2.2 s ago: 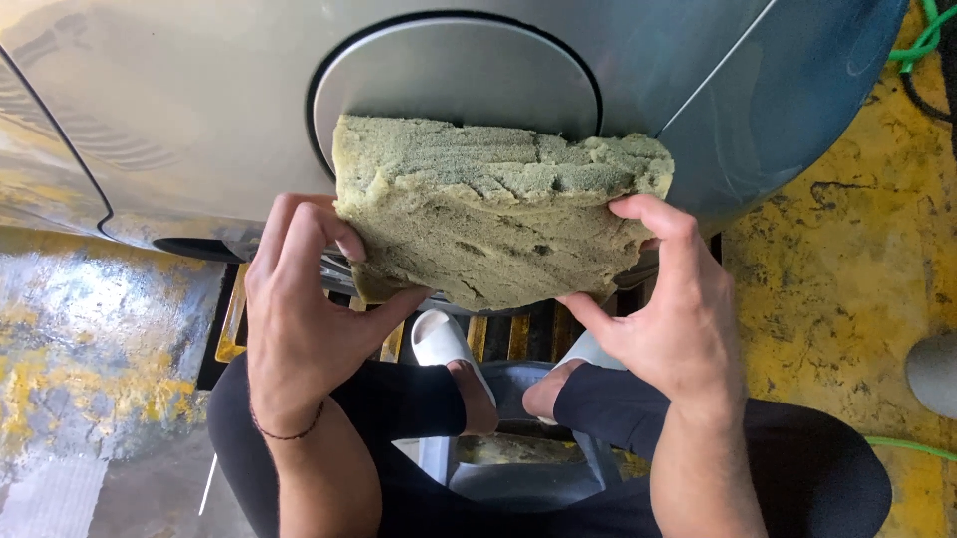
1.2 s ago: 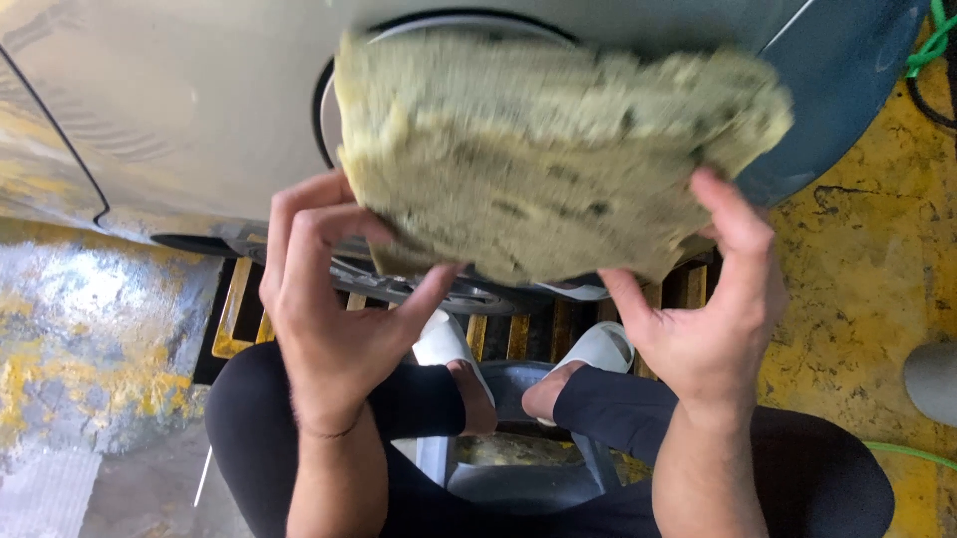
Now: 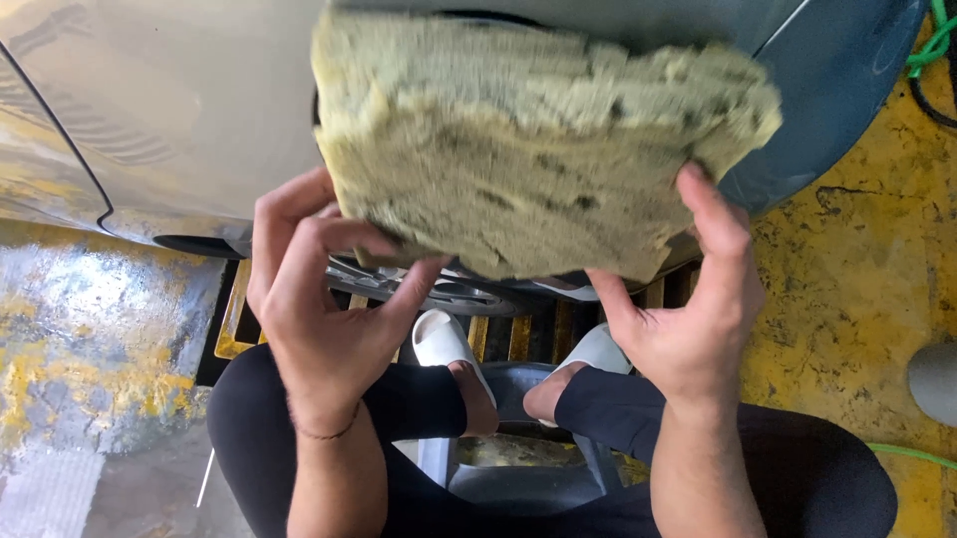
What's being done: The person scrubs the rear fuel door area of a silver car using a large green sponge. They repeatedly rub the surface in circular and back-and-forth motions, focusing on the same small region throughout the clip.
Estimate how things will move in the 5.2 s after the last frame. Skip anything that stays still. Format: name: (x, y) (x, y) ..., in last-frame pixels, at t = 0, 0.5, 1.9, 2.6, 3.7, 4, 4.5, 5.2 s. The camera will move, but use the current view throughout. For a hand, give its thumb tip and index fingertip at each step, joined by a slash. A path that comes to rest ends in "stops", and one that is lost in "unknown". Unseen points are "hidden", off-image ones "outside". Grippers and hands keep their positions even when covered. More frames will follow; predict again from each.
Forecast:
large green sponge: (535, 143) (534, 123) (514, 140) (509, 157) (525, 131) (521, 219) (523, 188) (532, 142)
left hand: (440, 239)/(384, 251) (432, 235)/(396, 241) (426, 239)/(371, 244) (412, 245)/(353, 242) (436, 237)/(361, 229) (451, 296)/(367, 298) (442, 256)/(376, 278) (438, 245)/(370, 233)
right hand: (591, 249)/(692, 183) (588, 247)/(706, 170) (577, 246)/(672, 175) (566, 272)/(657, 191) (580, 251)/(696, 167) (584, 292)/(662, 220) (591, 279)/(672, 206) (589, 244)/(695, 172)

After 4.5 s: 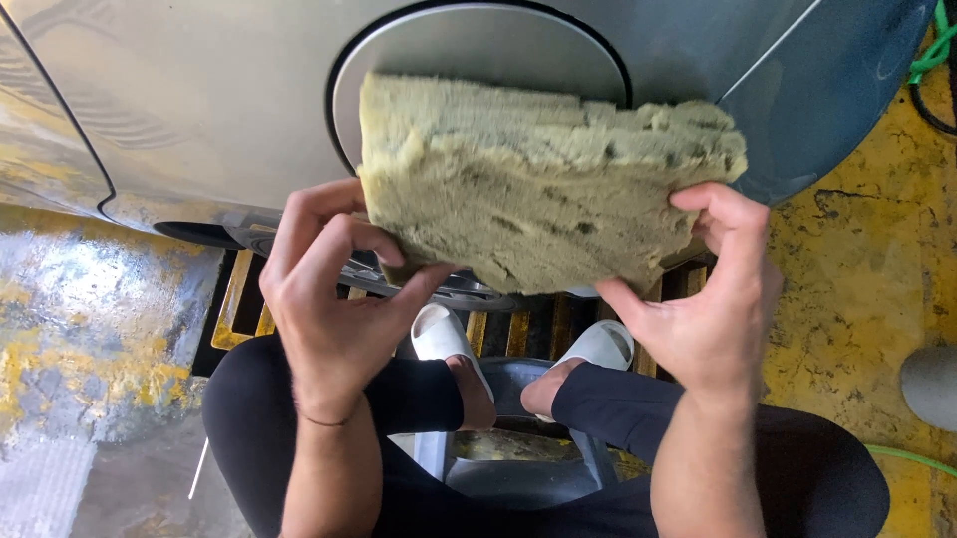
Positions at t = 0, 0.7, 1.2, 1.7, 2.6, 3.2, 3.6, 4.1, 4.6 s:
large green sponge: (538, 182) (551, 135) (543, 182) (530, 204) (535, 164) (536, 164) (543, 157) (539, 199) (544, 145)
left hand: (456, 248)/(390, 270) (453, 237)/(387, 223) (461, 253)/(393, 272) (456, 274)/(378, 289) (440, 244)/(396, 261) (439, 241)/(395, 257) (441, 248)/(398, 258) (454, 280)/(388, 299) (446, 251)/(396, 254)
right hand: (602, 275)/(687, 203) (602, 240)/(713, 169) (602, 273)/(688, 201) (592, 287)/(668, 219) (567, 273)/(674, 204) (571, 272)/(676, 205) (590, 264)/(698, 194) (581, 292)/(678, 222) (584, 259)/(712, 179)

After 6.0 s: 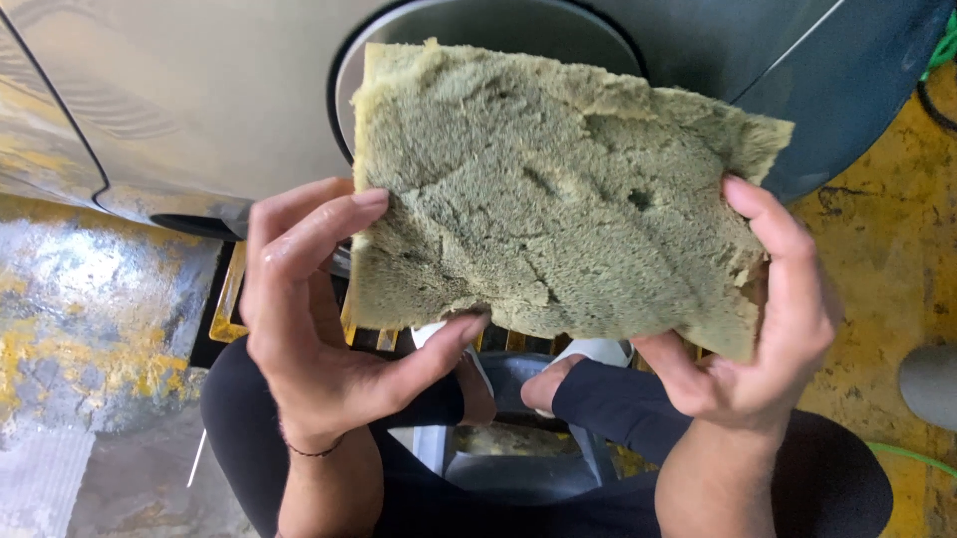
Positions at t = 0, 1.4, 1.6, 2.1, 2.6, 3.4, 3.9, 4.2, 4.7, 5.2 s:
large green sponge: (561, 202) (521, 228) (518, 218) (561, 128) (549, 137) (661, 127) (724, 200) (716, 183) (386, 144) (342, 152)
left hand: (472, 315)/(367, 207) (418, 310)/(397, 236) (427, 289)/(408, 226) (392, 217)/(401, 164) (468, 244)/(396, 172) (563, 209)/(569, 161) (626, 265)/(694, 224) (631, 268)/(627, 221) (348, 264)/(261, 203) (294, 246)/(212, 190)
right hand: (640, 329)/(738, 195) (581, 286)/(636, 231) (580, 272)/(623, 218) (619, 182)/(707, 159) (620, 244)/(692, 189) (651, 214)/(793, 158) (734, 248)/(826, 190) (757, 211)/(826, 159) (477, 239)/(526, 160) (419, 244)/(485, 166)

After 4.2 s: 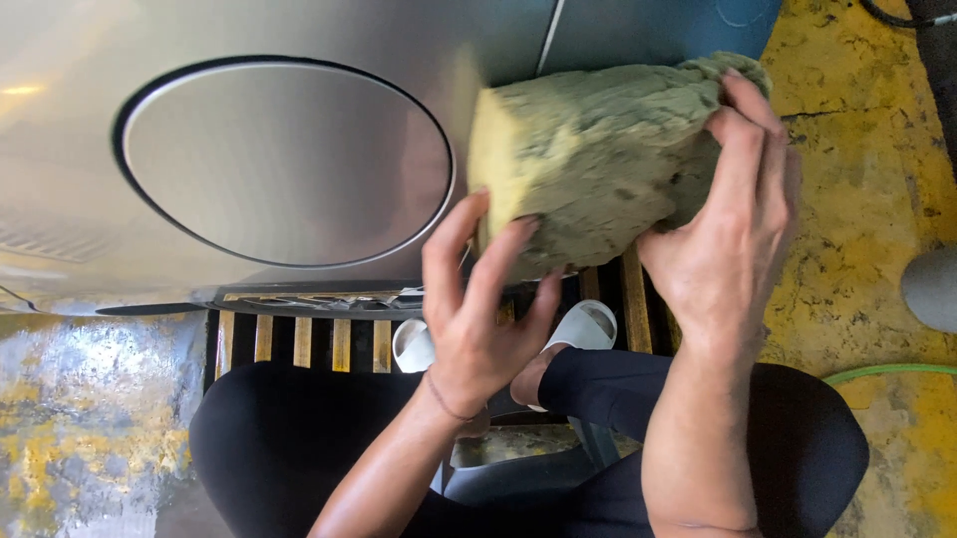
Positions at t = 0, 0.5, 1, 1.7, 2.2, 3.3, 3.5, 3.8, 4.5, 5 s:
large green sponge: (606, 164) (252, 210) (208, 229) (635, 94) (582, 111) (324, 165) (390, 155) (561, 115) (622, 103) (328, 145)
left hand: (549, 265)/(525, 223) (250, 333)/(132, 302) (184, 331)/(74, 304) (626, 211)/(618, 127) (564, 241)/(489, 178) (326, 261)/(168, 205) (386, 249)/(269, 176) (544, 235)/(488, 154) (540, 285)/(474, 249) (257, 273)/(163, 236)
right hand: (660, 181)/(704, 116) (389, 273)/(392, 194) (330, 292)/(356, 209) (640, 176)/(755, 99) (614, 175)/(754, 80) (429, 285)/(478, 197) (472, 280)/(542, 194) (604, 222)/(688, 152) (735, 175)/(785, 70) (446, 272)/(472, 203)

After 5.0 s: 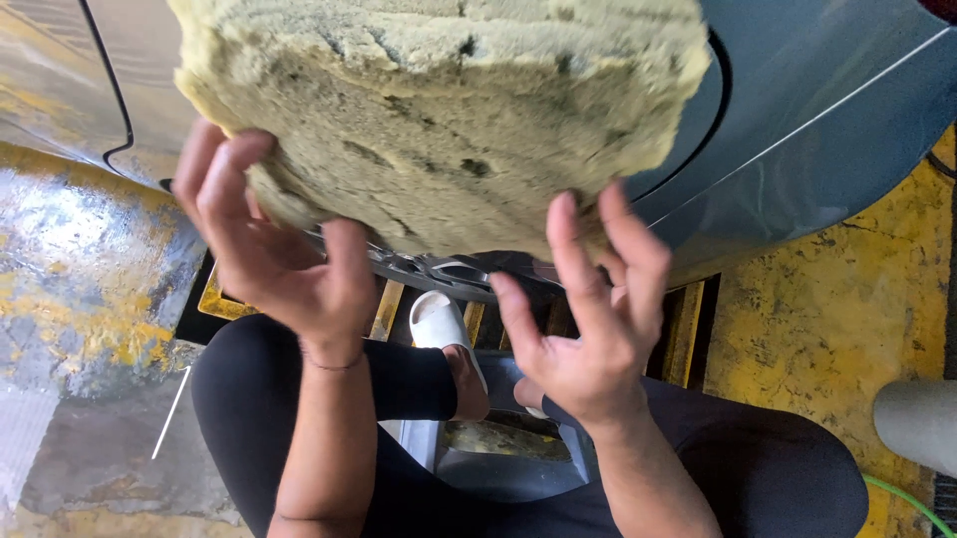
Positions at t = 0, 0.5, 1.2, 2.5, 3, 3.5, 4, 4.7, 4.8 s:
large green sponge: (446, 112) (465, 135) (782, 164) (498, 120) (818, 197) (658, 153) (403, 153) (491, 207) (510, 210)
left hand: (324, 210)/(265, 147) (305, 160)/(353, 75) (614, 284)/(648, 231) (408, 217)/(308, 119) (656, 348)/(701, 262) (576, 238)/(514, 172) (326, 179)/(263, 183) (424, 256)/(372, 269) (442, 264)/(389, 275)
right hand: (500, 268)/(562, 214) (508, 310)/(528, 266) (748, 263)/(885, 217) (548, 299)/(586, 250) (846, 248)/(879, 258) (611, 295)/(698, 249) (462, 377)/(492, 273) (583, 309)/(600, 277) (602, 302)/(621, 279)

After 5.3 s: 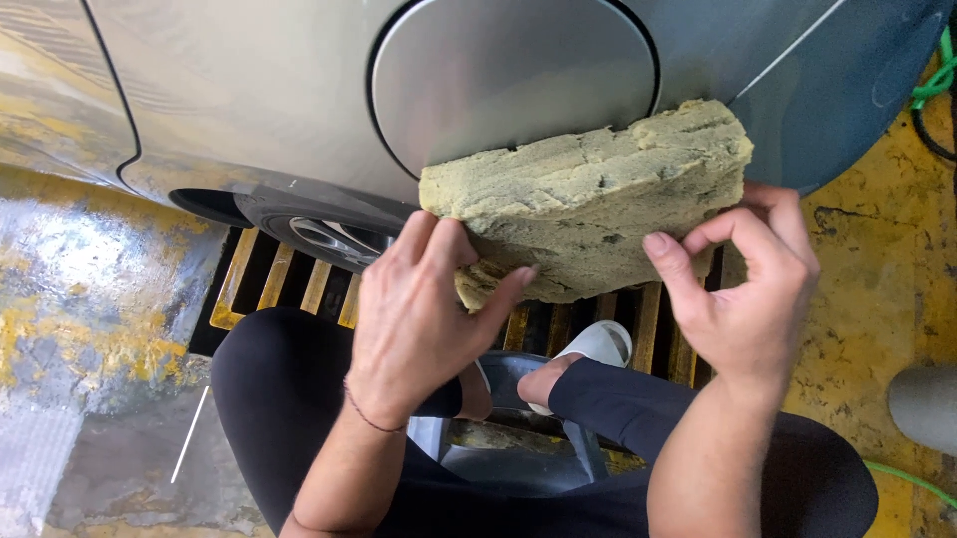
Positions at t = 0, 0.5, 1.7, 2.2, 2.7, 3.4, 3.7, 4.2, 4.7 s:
large green sponge: (586, 206) (520, 211) (549, 148) (645, 151) (560, 130) (486, 134) (612, 143) (577, 144) (396, 128)
left hand: (532, 274)/(464, 268) (479, 252)/(407, 238) (516, 236)/(424, 173) (556, 269)/(517, 186) (490, 205)/(431, 162) (428, 204)/(373, 154) (541, 272)/(484, 182) (502, 227)/(455, 168) (350, 179)/(276, 140)
right hand: (653, 231)/(691, 250) (575, 254)/(612, 282) (629, 231)/(656, 221) (708, 215)/(746, 216) (578, 270)/(643, 211) (562, 262)/(591, 229) (662, 234)/(706, 224) (591, 266)/(657, 224) (468, 341)/(503, 233)

